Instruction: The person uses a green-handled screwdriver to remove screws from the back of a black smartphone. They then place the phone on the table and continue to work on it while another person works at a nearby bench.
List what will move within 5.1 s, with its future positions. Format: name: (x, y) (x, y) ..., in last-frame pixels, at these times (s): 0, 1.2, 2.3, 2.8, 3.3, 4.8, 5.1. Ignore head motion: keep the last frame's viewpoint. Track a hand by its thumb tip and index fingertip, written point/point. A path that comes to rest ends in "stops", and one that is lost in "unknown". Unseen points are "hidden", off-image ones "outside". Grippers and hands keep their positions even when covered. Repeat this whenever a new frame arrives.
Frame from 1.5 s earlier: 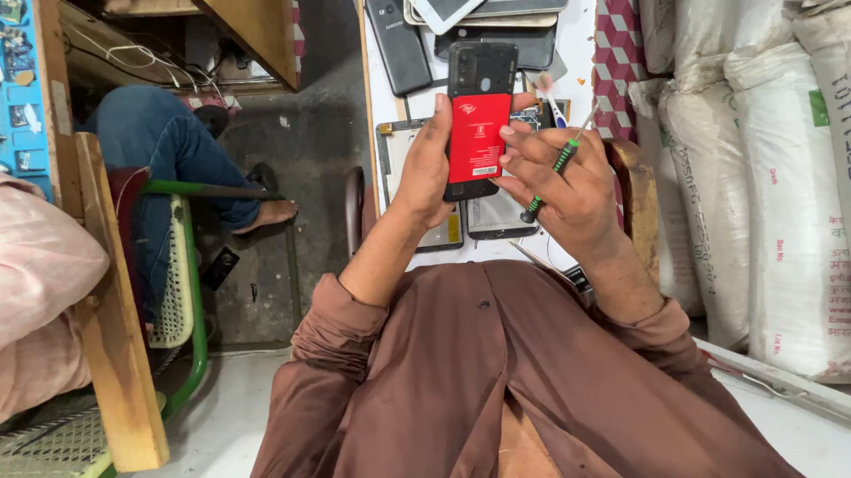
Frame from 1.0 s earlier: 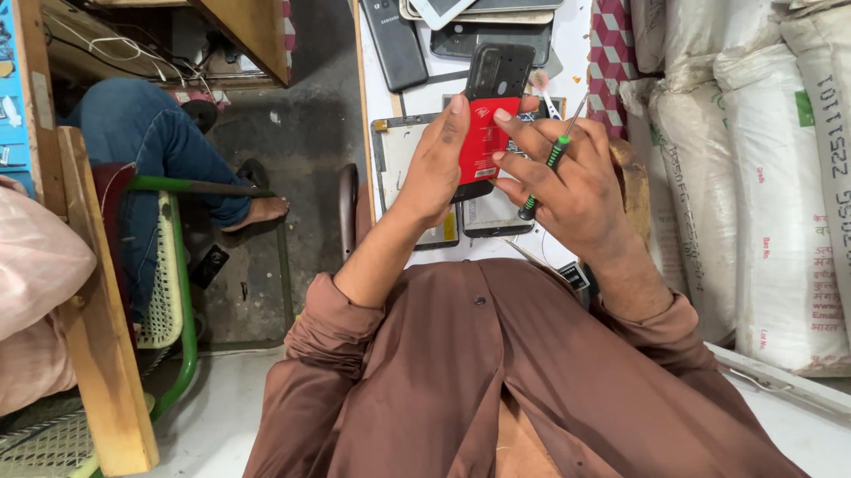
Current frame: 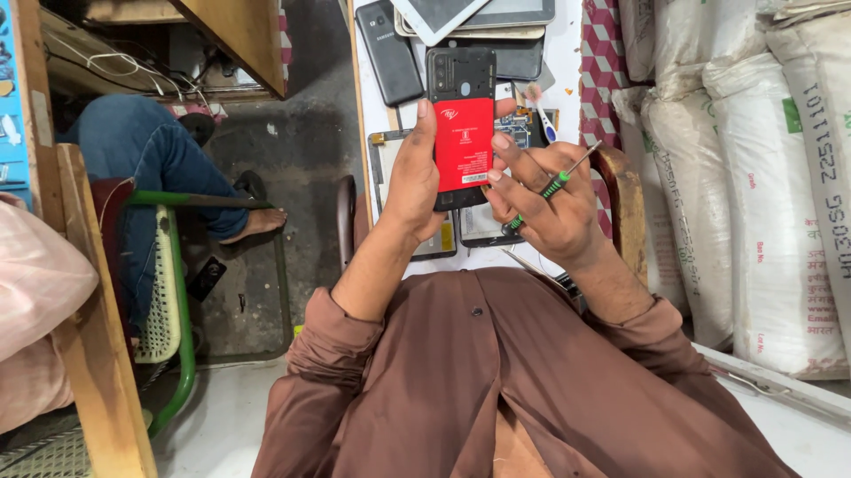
black smartphone: (464, 129) (462, 152) (415, 162) (439, 166) (444, 178) (422, 179) (441, 189)
red phone battery: (464, 145) (484, 155) (492, 169) (500, 144) stops
green-handled screwdriver: (555, 186) (547, 185) (529, 202) (516, 195) (522, 192) (513, 197) (525, 201)
left hand: (414, 99)/(493, 100) (436, 129)/(487, 120) (382, 149)/(426, 128) (419, 184)/(447, 137) (437, 183)/(455, 139) (352, 160)/(415, 130) (377, 171)/(425, 132)
right hand: (491, 185)/(495, 172) (504, 180)/(500, 160) (490, 211)/(491, 197) (456, 233)/(477, 171) (470, 220)/(478, 175) (469, 223)/(473, 179) (487, 204)/(486, 183)

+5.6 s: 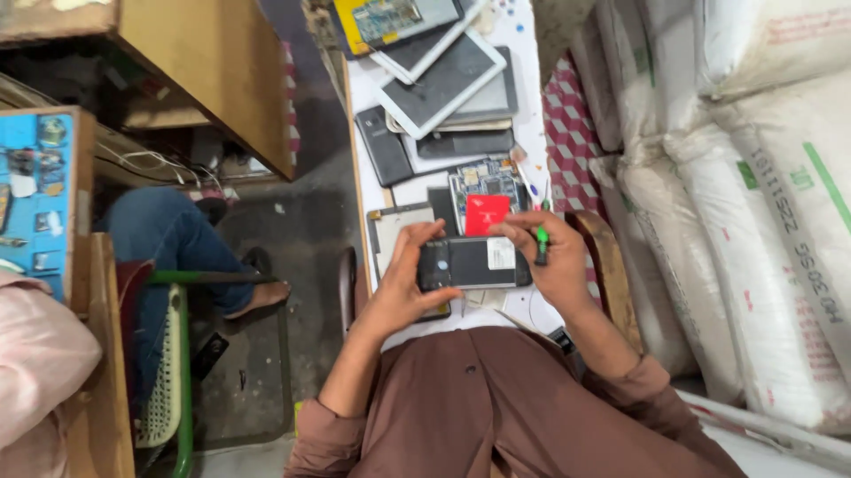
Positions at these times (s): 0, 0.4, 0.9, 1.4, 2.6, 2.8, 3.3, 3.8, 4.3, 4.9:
black smartphone: (473, 263) (466, 246) (456, 243) (452, 253) (451, 258) (453, 255) (458, 266) (457, 256) (460, 254) (459, 247)
green-handled screwdriver: (543, 236) (554, 235) (553, 241) (549, 249) (546, 250) (545, 249) (535, 257) (527, 256) (562, 250) (567, 237)
left hand: (462, 294)/(442, 217) (443, 281)/(423, 202) (436, 277)/(402, 203) (450, 293)/(404, 202) (451, 295)/(416, 223) (455, 293)/(406, 211) (444, 295)/(406, 237) (446, 289)/(411, 232) (446, 285)/(425, 231) (441, 274)/(429, 229)
right hand: (508, 227)/(507, 218) (527, 228)/(521, 217) (511, 274)/(517, 228) (513, 282)/(522, 228) (487, 295)/(509, 237) (487, 290)/(508, 237) (486, 296)/(496, 254) (483, 284)/(493, 247) (577, 248)/(549, 235) (539, 231)/(553, 213)

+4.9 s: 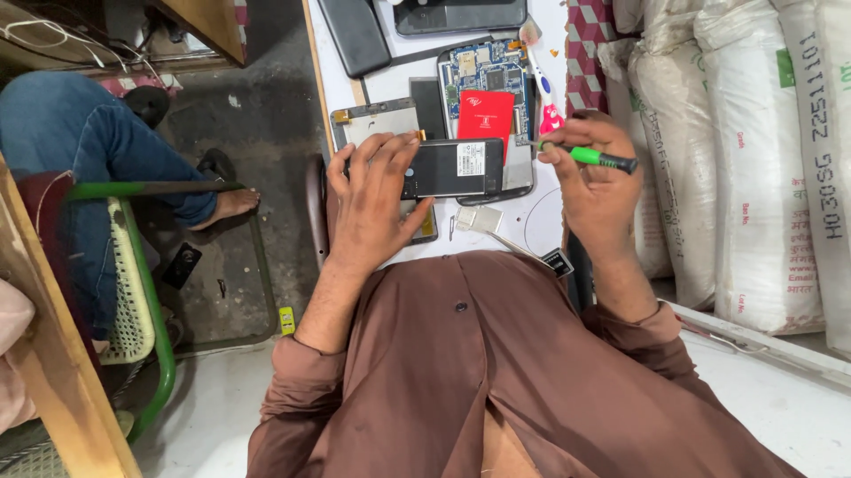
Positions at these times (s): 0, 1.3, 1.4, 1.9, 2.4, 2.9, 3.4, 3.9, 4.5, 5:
green-handled screwdriver: (582, 155) (536, 161) (537, 161) (518, 162) (519, 155) (509, 163) (513, 160) stops
right hand: (548, 147)/(569, 124) (520, 159)/(566, 143) (520, 158)/(565, 143) (502, 155)/(531, 151) (519, 151)/(530, 133) (506, 157)/(516, 150) (511, 163)/(519, 148) (513, 171)/(505, 162) (493, 162)/(507, 133) (497, 159)/(506, 139)

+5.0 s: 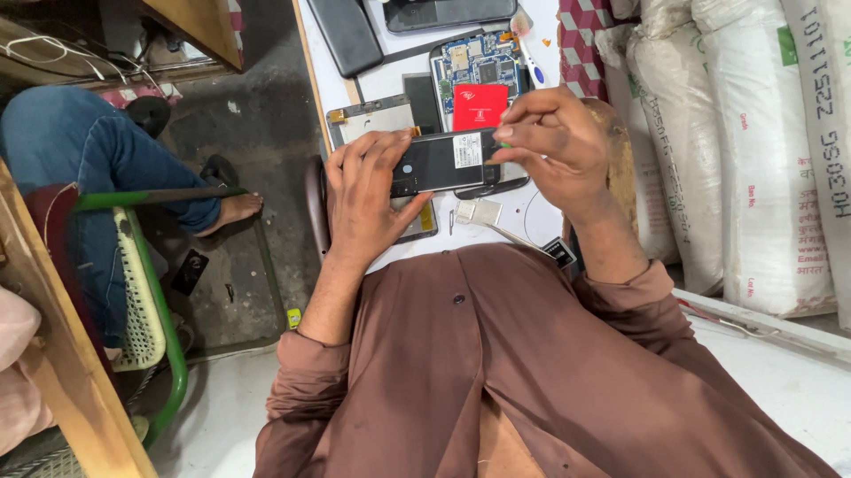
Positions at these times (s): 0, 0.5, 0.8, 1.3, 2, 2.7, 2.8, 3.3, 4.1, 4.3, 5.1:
green-handled screwdriver: (504, 143) (510, 145) (507, 146) (516, 137) (510, 140) (522, 137) (522, 136) (509, 136) (574, 129) (553, 143) (527, 157)
left hand: (431, 195)/(405, 137) (431, 195)/(405, 136) (430, 197)/(406, 137) (430, 196)/(406, 139) (429, 198)/(405, 139) (430, 196)/(406, 138) (431, 196)/(407, 137) (432, 194)/(406, 137) (437, 198)/(411, 139) (452, 199)/(440, 136) (455, 190)/(442, 132)
right hand: (490, 150)/(496, 129) (514, 150)/(506, 135) (500, 145)/(498, 127) (514, 142)/(523, 115) (506, 135)/(505, 114) (520, 137)/(529, 108) (526, 142)/(535, 109) (492, 159)/(512, 115) (566, 130)/(629, 92) (544, 146)/(599, 108) (508, 160)/(543, 139)

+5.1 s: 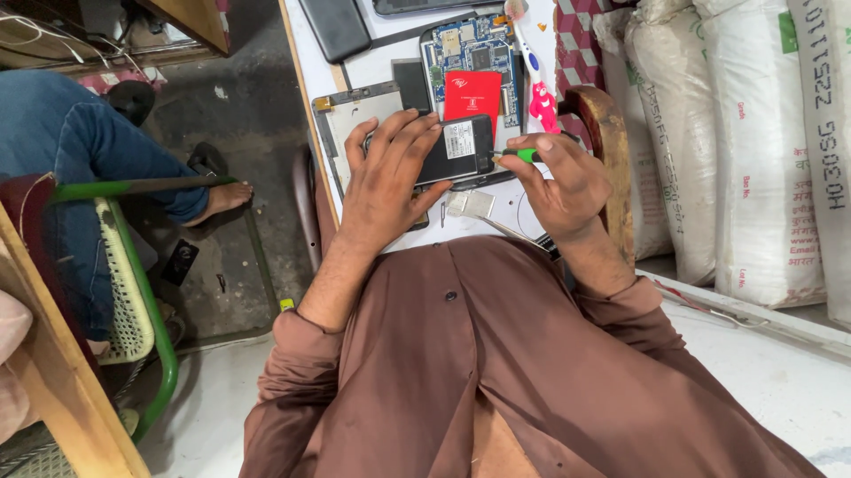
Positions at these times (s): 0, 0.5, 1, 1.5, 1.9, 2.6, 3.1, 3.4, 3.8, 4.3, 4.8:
green-handled screwdriver: (523, 155) (509, 160) (495, 167) (495, 155) (497, 158) (507, 154) (513, 145) (514, 148) (528, 144) (563, 136) (567, 135)
left hand: (448, 188)/(435, 128) (447, 187)/(435, 129) (446, 187)/(437, 128) (445, 187)/(434, 127) (446, 189)/(434, 129) (447, 189)/(435, 128) (446, 190)/(434, 127) (447, 190)/(435, 128) (446, 190)/(434, 127) (479, 182)/(480, 141) (479, 168)/(473, 129)
right hand: (503, 158)/(539, 137) (494, 160)/(518, 147) (482, 172)/(494, 159) (499, 152)/(498, 141) (491, 160)/(494, 144) (504, 153)/(503, 135) (514, 159)/(517, 127) (509, 163)/(518, 133) (522, 148)/(550, 114) (555, 140)/(614, 95) (558, 139)/(618, 95)

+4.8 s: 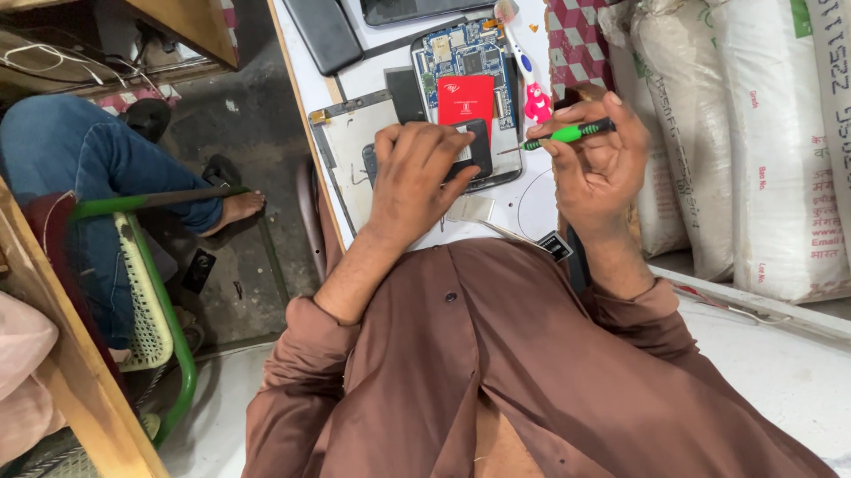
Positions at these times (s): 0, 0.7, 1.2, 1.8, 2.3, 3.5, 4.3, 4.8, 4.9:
green-handled screwdriver: (561, 135) (536, 166) (530, 168) (521, 175) (511, 179) (489, 207) (508, 168) (501, 171) (498, 171)
left hand: (477, 172)/(468, 133) (462, 184)/(462, 130) stops
right hand: (553, 139)/(610, 94) (534, 170)/(580, 136) (524, 174)/(566, 144) (508, 178)/(545, 159) (494, 180)/(529, 173) (465, 213)/(476, 218) (510, 176)/(522, 154) (488, 194)/(503, 160) (491, 172)/(498, 155)

